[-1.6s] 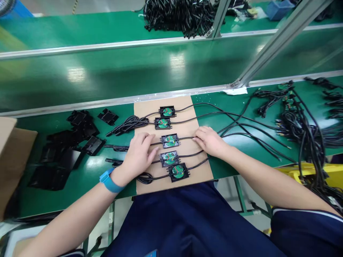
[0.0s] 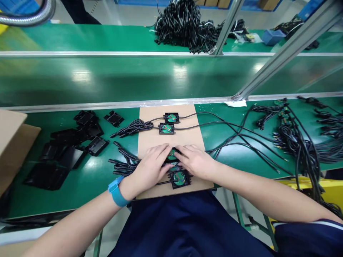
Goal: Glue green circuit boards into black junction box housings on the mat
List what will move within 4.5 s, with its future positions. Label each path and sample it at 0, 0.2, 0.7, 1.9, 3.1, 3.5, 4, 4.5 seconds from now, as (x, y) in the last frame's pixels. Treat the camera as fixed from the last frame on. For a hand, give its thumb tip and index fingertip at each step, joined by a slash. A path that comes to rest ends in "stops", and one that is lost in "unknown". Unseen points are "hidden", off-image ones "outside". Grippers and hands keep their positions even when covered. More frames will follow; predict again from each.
black junction box with green circuit board and cables: (172, 155) (170, 150) (164, 142) (181, 166) (129, 59) (142, 76) (131, 70) (131, 70)
black junction box with green circuit board and cables: (171, 118) (171, 118) (171, 118) (171, 118) (171, 118) (171, 118) (169, 118) (164, 121)
black junction box with green circuit board and cables: (167, 128) (167, 128) (167, 128) (167, 128) (167, 128) (167, 128) (167, 128) (158, 127)
left hand: (171, 167)/(174, 151) (171, 156)/(173, 142) (172, 151)/(173, 143) (153, 171)/(155, 173) (116, 79)/(116, 79) (130, 90)/(130, 86) (154, 118)/(153, 121) (144, 118)/(146, 121)
right hand: (179, 164)/(174, 156) (180, 157)/(174, 153) (173, 153)/(176, 152) (212, 161)/(207, 162) (205, 58)/(208, 59) (191, 79)/(192, 78) (188, 116)/(186, 119) (184, 120)/(185, 122)

